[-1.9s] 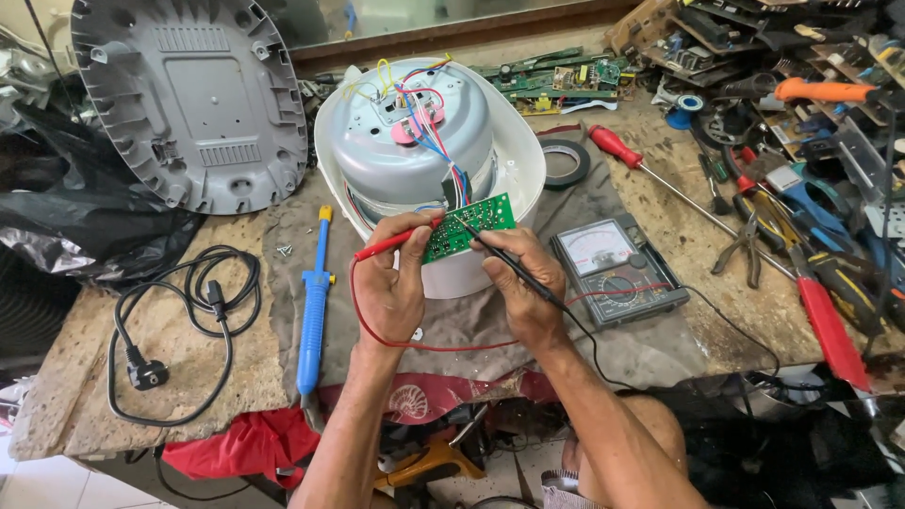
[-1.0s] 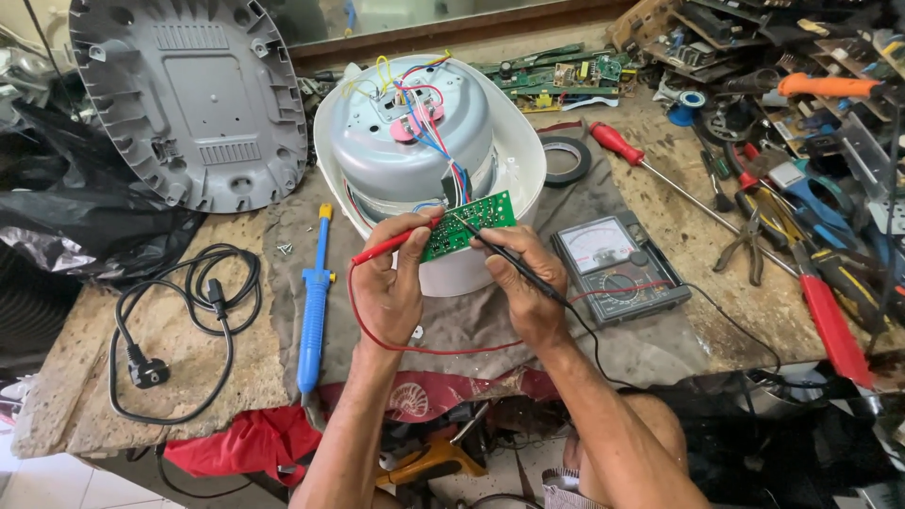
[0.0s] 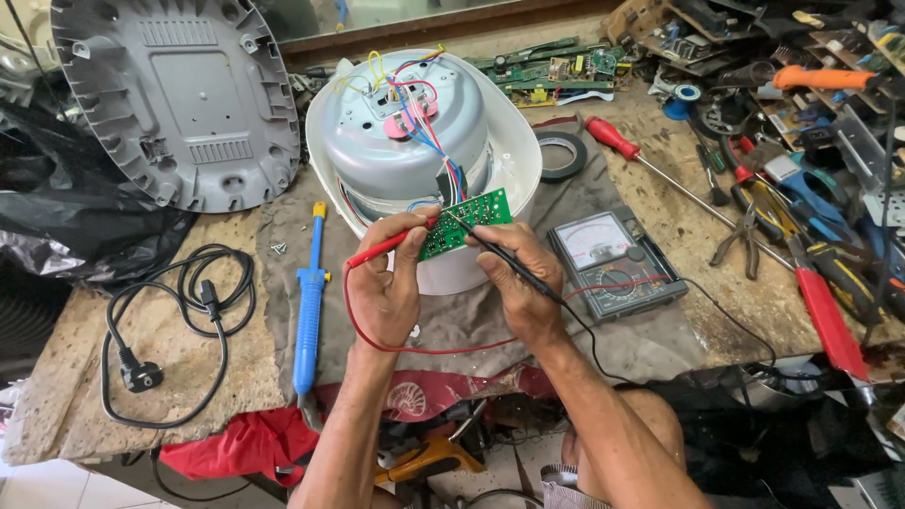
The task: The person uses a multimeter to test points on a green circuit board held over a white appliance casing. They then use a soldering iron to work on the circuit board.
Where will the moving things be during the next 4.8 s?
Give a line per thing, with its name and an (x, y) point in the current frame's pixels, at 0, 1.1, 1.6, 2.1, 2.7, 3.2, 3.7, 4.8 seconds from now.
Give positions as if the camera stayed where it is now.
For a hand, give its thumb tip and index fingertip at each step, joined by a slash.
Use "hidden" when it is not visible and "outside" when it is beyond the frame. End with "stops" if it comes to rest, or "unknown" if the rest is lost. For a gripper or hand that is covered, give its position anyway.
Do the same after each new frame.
red multimeter probe: (392, 242) (385, 241) (385, 240) (398, 240) (397, 236) (395, 236) (395, 236) (379, 334)
black multimeter probe: (511, 262) (509, 265) (504, 269) (499, 271) (501, 268) (501, 269) (501, 270) (591, 394)
left hand: (420, 229)/(427, 222) (412, 225)/(421, 219) (414, 224)/(423, 217) (424, 223)/(430, 215) (423, 221)/(430, 214) (421, 220)/(428, 215) (423, 219)/(429, 216) (404, 315)/(412, 297)
right hand: (481, 253)/(475, 230) (476, 260)/(470, 236) (470, 258)/(467, 236) (466, 254)/(464, 237) (464, 253)/(465, 237) (466, 254)/(464, 236) (465, 252)/(465, 235) (586, 391)/(572, 397)

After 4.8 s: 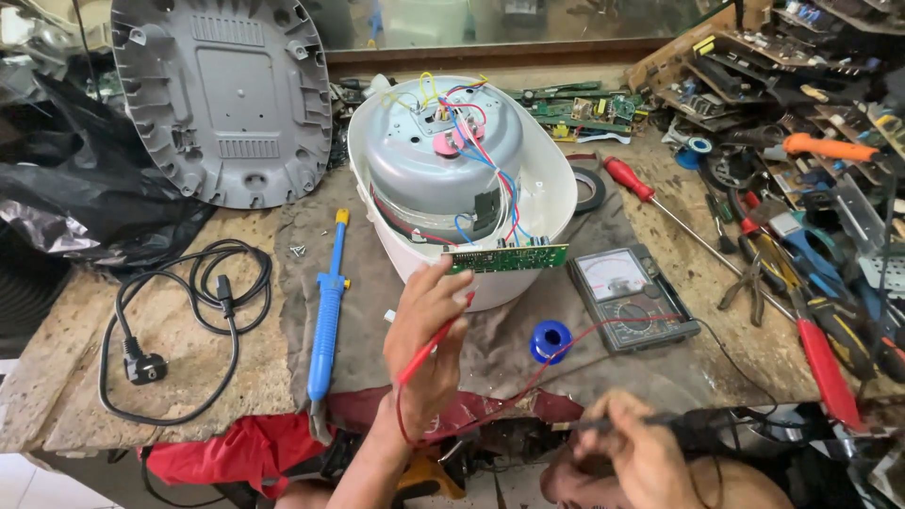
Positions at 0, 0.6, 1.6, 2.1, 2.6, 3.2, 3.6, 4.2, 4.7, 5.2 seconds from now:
green circuit board: (506, 259) (504, 261) (514, 292) (501, 293) (501, 293) (541, 268) (519, 261) (504, 243) (512, 240) (494, 250)
orange-handled soldering iron: (796, 143) (796, 143) (796, 143) hidden hidden (596, 209) (584, 185) (538, 158) (544, 156) (545, 141)
left hand: (459, 327)/(466, 310) (464, 435)/(486, 438) (503, 292)/(503, 278) (484, 306)/(476, 311) (479, 308)/(472, 317) (499, 284)/(499, 296) (460, 265)/(462, 256) (453, 264)/(471, 264) (451, 255)/(466, 254) (473, 197)/(480, 217)
right hand: (600, 419)/(585, 424) (612, 473)/(595, 457) (848, 145)/(794, 153) unknown

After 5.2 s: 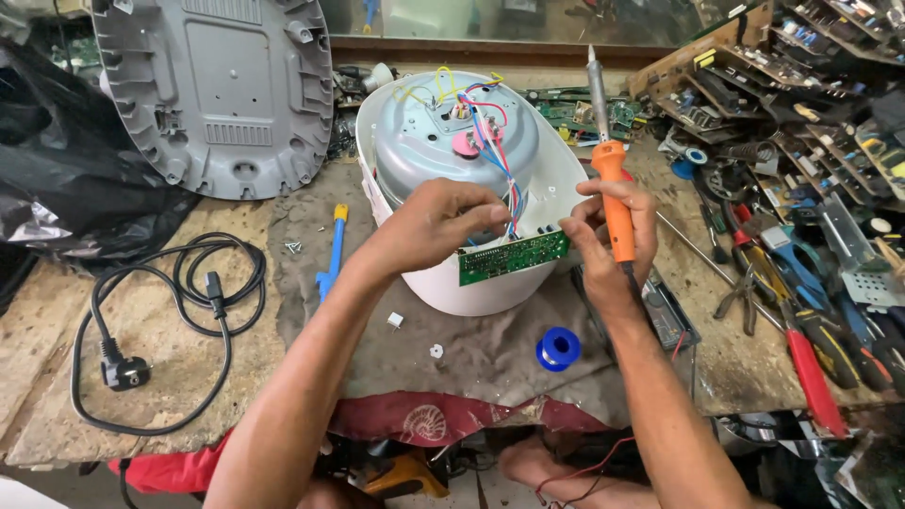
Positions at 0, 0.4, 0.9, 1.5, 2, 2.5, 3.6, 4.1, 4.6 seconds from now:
orange-handled soldering iron: (608, 158) (606, 161) (632, 203) (599, 154) (623, 327) (589, 340) (579, 338) (566, 340) (561, 341)
left hand: (505, 206)/(509, 226) (516, 232)/(512, 238) (522, 230)/(518, 235) (507, 236)/(520, 219) (513, 215)/(520, 232) (506, 225)/(513, 232) (492, 232)/(502, 231) stops
right hand: (567, 213)/(605, 189) (564, 210)/(594, 190) (577, 245)/(607, 237) (558, 198)/(577, 185) (647, 370)/(647, 341) (610, 375)/(607, 351) (593, 376)/(595, 353) (579, 380)/(582, 358) (571, 381)/(577, 362)

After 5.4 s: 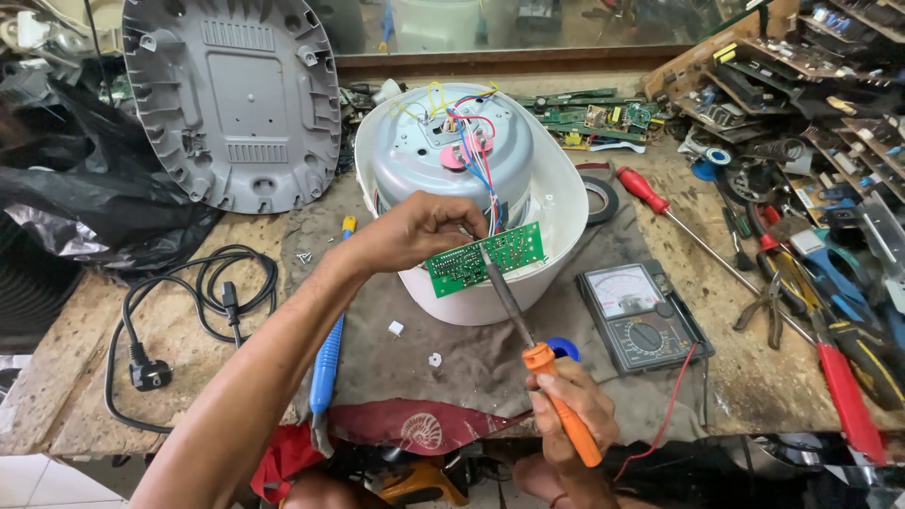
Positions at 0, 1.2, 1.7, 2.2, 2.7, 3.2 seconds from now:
green circuit board: (485, 259) (499, 275) stops
orange-handled soldering iron: (539, 358) (726, 422) (756, 449) (757, 449) (813, 460) (819, 465)
blue desoldering pump: (334, 329) (334, 329) (334, 329) (334, 329) (334, 329) (262, 328)
small black electronic component: hidden (468, 365) (501, 379) (517, 363) stops
left hand: (473, 242)/(481, 241) (469, 373)/(466, 365) (499, 386)/(503, 374) (512, 368)/(516, 359) (342, 327)/(321, 308) (286, 326)/(272, 319)
right hand: (536, 396)/(542, 381) (742, 487)/(760, 456) outside/(792, 483) (766, 508)/(788, 484) outside/(836, 487) outside/(852, 497)

